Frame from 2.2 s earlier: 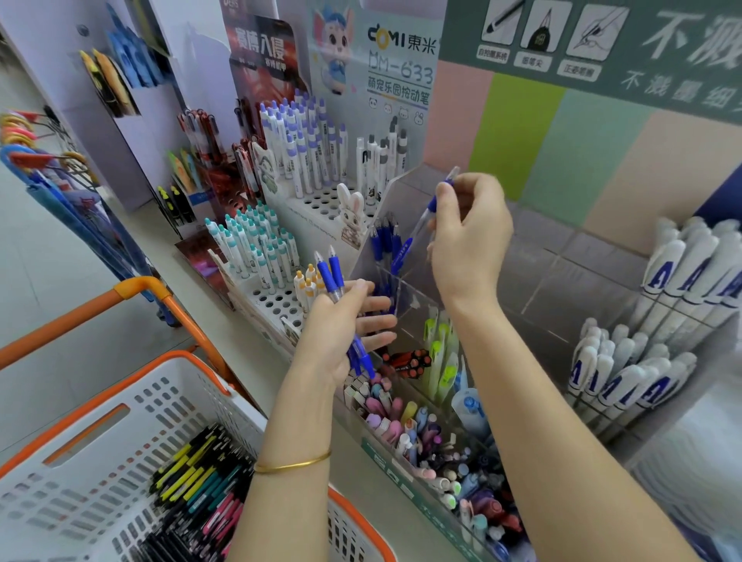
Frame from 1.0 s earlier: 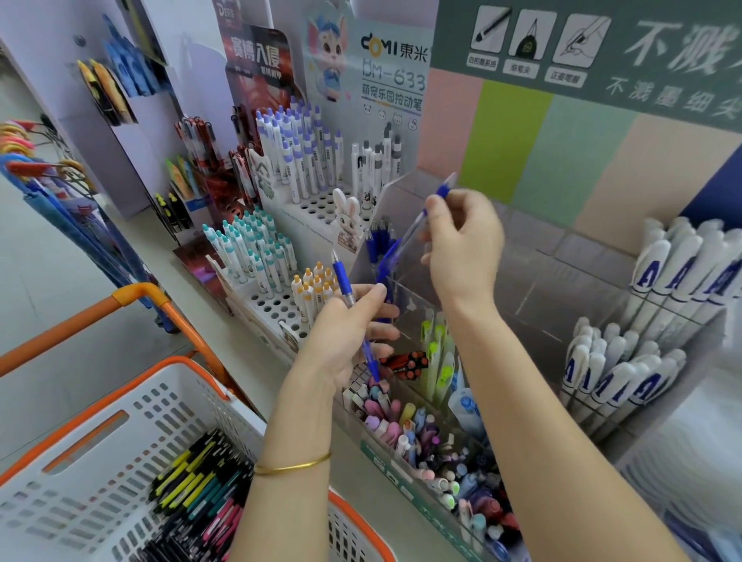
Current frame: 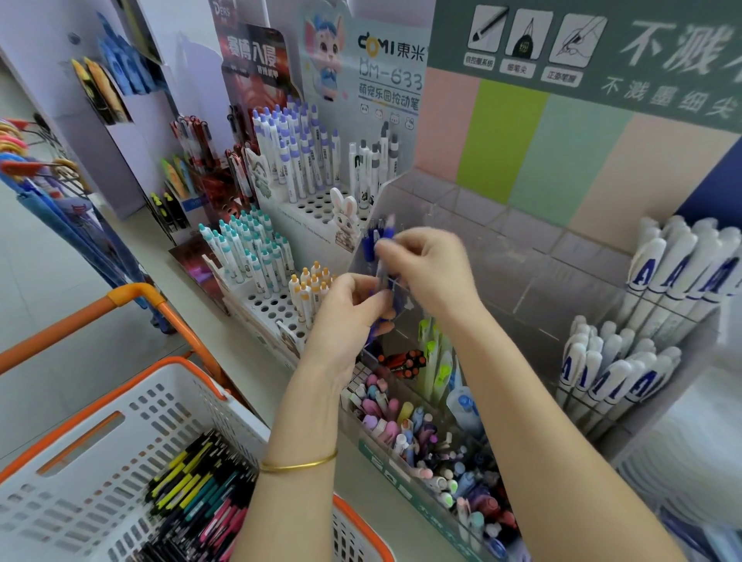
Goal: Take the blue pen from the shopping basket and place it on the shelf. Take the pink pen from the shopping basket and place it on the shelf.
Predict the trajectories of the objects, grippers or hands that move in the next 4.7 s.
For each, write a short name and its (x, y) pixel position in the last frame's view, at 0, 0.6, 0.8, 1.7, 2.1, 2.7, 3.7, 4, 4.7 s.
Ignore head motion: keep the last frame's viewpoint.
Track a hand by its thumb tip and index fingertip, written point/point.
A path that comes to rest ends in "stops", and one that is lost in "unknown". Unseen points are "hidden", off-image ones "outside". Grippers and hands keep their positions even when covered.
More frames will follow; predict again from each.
blue pen: (380, 278) (399, 264) (397, 265) hidden hidden hidden hidden hidden hidden
bunch of pink and black pens: (223, 527) (223, 527) (223, 527) (223, 527) (223, 527) (223, 527) (238, 523) (243, 518) (243, 524)
left hand: (385, 293)/(385, 282) (363, 303)/(359, 284) (363, 307)/(359, 288) outside (248, 559)/(226, 545) (269, 547)/(222, 503) (255, 538)/(229, 509) (259, 539)/(230, 506) (244, 550)/(245, 534)
right hand: (386, 235)/(387, 258) (386, 259)/(403, 277) (401, 258)/(402, 267) (256, 540)/(242, 551) (285, 542)/(270, 552) (276, 541)/(267, 549) (279, 535)/(274, 543) stops

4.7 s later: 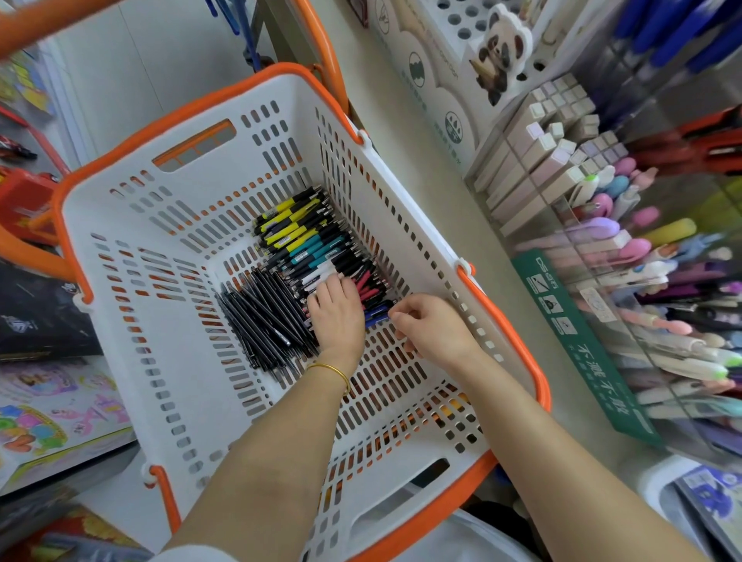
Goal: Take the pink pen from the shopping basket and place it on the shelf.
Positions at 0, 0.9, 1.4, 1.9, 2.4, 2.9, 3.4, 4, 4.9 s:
bunch of pink and black pens: (361, 287) (364, 295) (356, 292) (339, 278) (329, 291) (474, 295) hidden hidden hidden
left hand: (343, 306)/(345, 294) (341, 318)/(344, 292) (346, 306)/(341, 284) (346, 299)/(337, 283) (356, 284)/(356, 272) (497, 288)/(463, 227) (658, 309)/(655, 277) (712, 292)/(677, 252) (581, 279)/(649, 296)
right hand: (395, 310)/(386, 312) (395, 311)/(386, 312) (395, 310)/(388, 314) (396, 312)/(389, 315) (392, 312)/(388, 321) (465, 237)/(425, 231) (609, 228)/(586, 218) (683, 280)/(650, 247) (726, 214)/outside

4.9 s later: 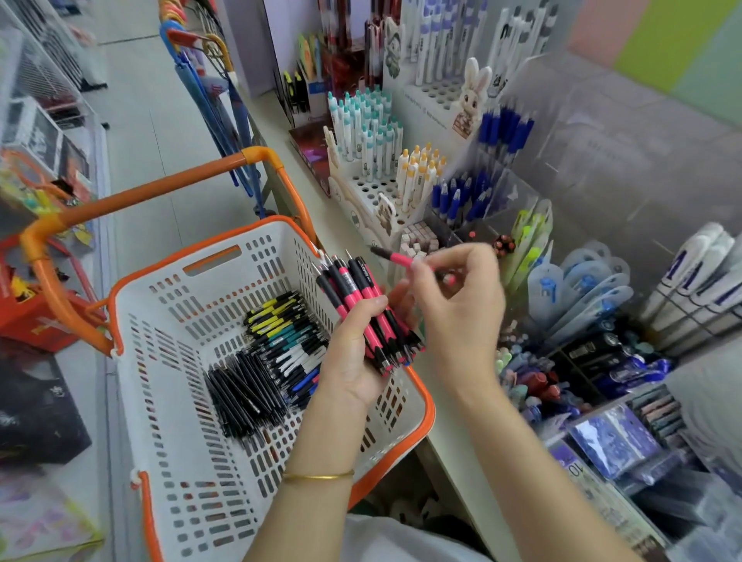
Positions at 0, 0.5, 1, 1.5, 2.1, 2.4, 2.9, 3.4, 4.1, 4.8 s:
bunch of pink and black pens: (368, 313) (366, 305) (384, 318) (373, 319) (365, 309) (372, 310) (387, 318) (376, 316) (360, 305) (394, 329)
left hand: (395, 299)/(404, 295) (400, 296)/(403, 273) (413, 316)/(420, 302) (407, 312)/(403, 297) (391, 298)/(403, 281) (400, 304)/(408, 289) (418, 328)/(420, 300) (412, 321)/(411, 304) (388, 293)/(396, 285) (427, 334)/(420, 321)
right hand: (417, 262)/(429, 264) (405, 299)/(389, 298) (391, 265)/(388, 258) (478, 200)/(473, 197) (397, 297)/(397, 295) (405, 259)/(397, 247) (369, 254)/(369, 255) (444, 186)/(460, 196) (392, 299)/(384, 295) (361, 261)/(368, 268)

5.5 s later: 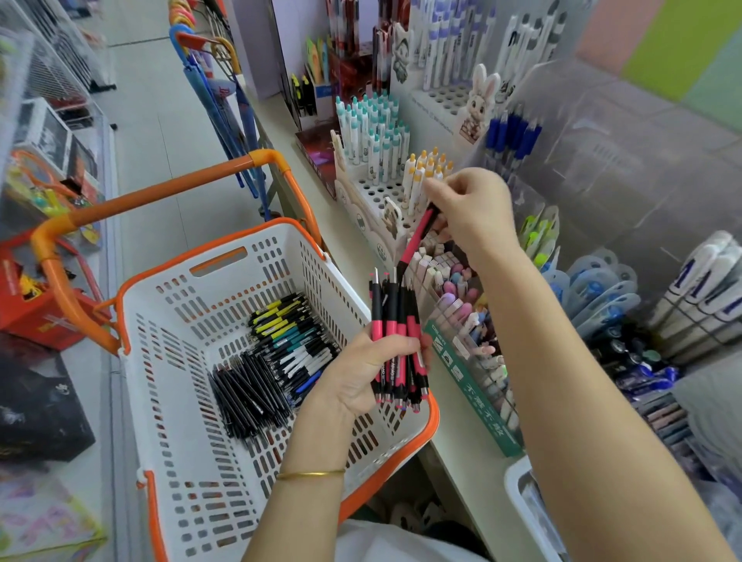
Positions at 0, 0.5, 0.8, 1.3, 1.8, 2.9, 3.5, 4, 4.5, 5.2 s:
bunch of pink and black pens: (397, 340) (372, 307) (372, 308) (397, 326) (401, 338) (373, 308) (405, 324) (409, 337) (411, 333) (401, 325)
left hand: (424, 350)/(425, 332) (401, 300)/(406, 287) (401, 294)/(409, 291) (434, 338)/(427, 317) (434, 353)/(435, 333) (396, 296)/(409, 297) (428, 332)/(426, 319) (431, 350)/(429, 335) (431, 343)/(431, 333) (432, 334)/(427, 312)
right hand: (425, 183)/(432, 212) (417, 297)/(410, 284) (406, 311)/(395, 302) (395, 244)/(388, 247) (387, 267)/(388, 272) (417, 324)/(407, 311) (378, 240)/(368, 241) (386, 278)/(391, 272) (392, 268)/(398, 264) (450, 135)/(458, 152)

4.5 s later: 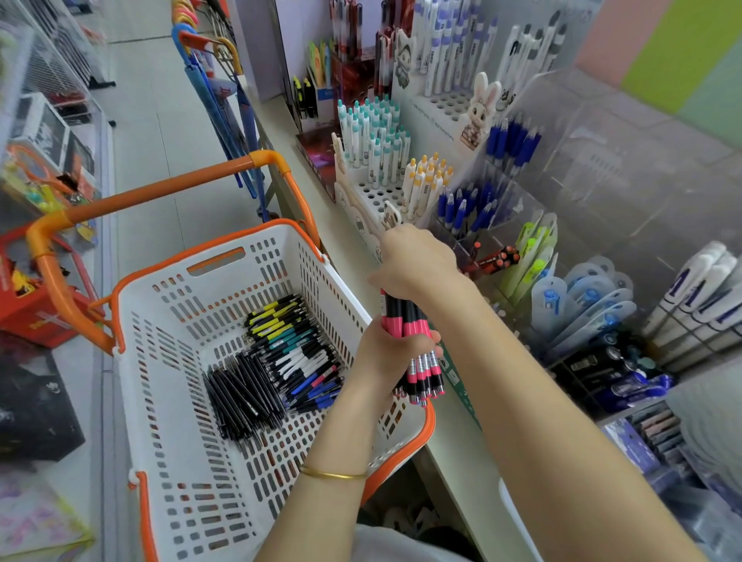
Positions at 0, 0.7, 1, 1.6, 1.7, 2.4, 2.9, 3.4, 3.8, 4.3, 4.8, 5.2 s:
bunch of pink and black pens: (409, 336) (400, 328) (373, 294) (403, 285) (407, 290) (410, 286) (427, 281) (467, 271) (488, 232) (471, 207) (492, 202) (478, 199)
pink and black pen: hidden hidden hidden hidden hidden hidden hidden (488, 275) (525, 233) (551, 167) hidden hidden
pink and black pen: hidden hidden hidden hidden hidden hidden hidden hidden hidden hidden (514, 214) (576, 133)
left hand: (429, 347)/(429, 337) (430, 338)/(425, 316) (399, 287)/(390, 273) (427, 292)/(408, 270) (431, 292)/(413, 268) (444, 298)/(422, 267) (470, 291)/(458, 274) (519, 287)/(494, 258) (548, 239)/(519, 230) (509, 216)/(500, 206) (526, 215)/(520, 197) (520, 203)/(510, 197)
right hand: (392, 271)/(397, 268) (452, 141)/(460, 158) (429, 290)/(414, 266) (414, 267)/(398, 261) (404, 270)/(399, 263) (412, 269)/(408, 266) (475, 285)/(463, 263) (484, 248)/(492, 234) (535, 196)/(536, 192) (576, 146)/(577, 142) (532, 151)/(520, 173) (596, 111)/(590, 112)

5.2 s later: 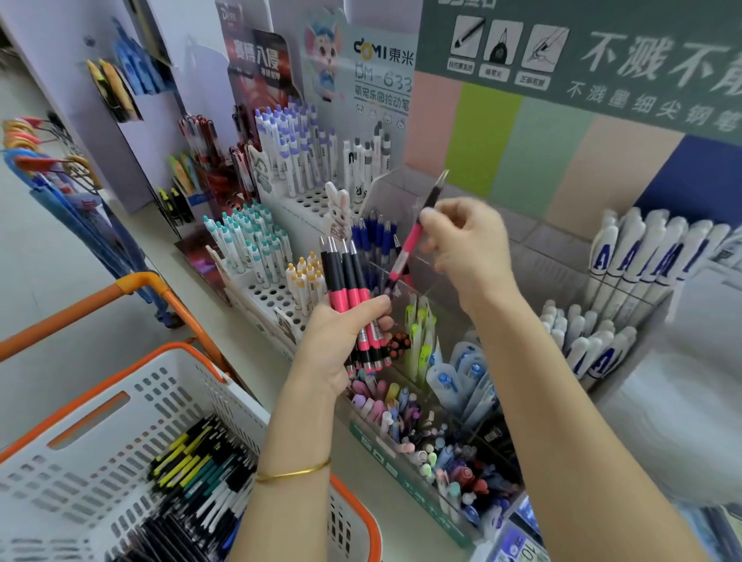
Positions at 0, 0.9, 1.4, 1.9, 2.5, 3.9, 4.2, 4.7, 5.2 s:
bunch of pink and black pens: (352, 305) (369, 301) (349, 304) (355, 306) (354, 310) (355, 315) (362, 311) (372, 309) (357, 317)
pink and black pen: hidden (392, 311) (406, 246) (406, 266) hidden hidden hidden hidden hidden
pink and black pen: hidden hidden hidden hidden hidden (440, 230) (417, 268) hidden hidden
pink and black pen: hidden hidden hidden hidden hidden hidden hidden (390, 313) (437, 234)
left hand: (390, 301)/(381, 295) (402, 305)/(396, 292) (387, 304)/(384, 300) (386, 301)/(384, 298) (387, 304)/(383, 301) (385, 301)/(384, 306) (391, 302)/(388, 300) (402, 301)/(404, 299) (388, 306)/(384, 308)
right hand: (424, 215)/(420, 216) (390, 261)/(388, 282) (418, 222)/(412, 223) (404, 259)/(413, 272) (435, 207)/(429, 212) (453, 207)/(449, 214) (423, 250)/(430, 258) (382, 269)/(381, 289) (451, 201)/(450, 200)

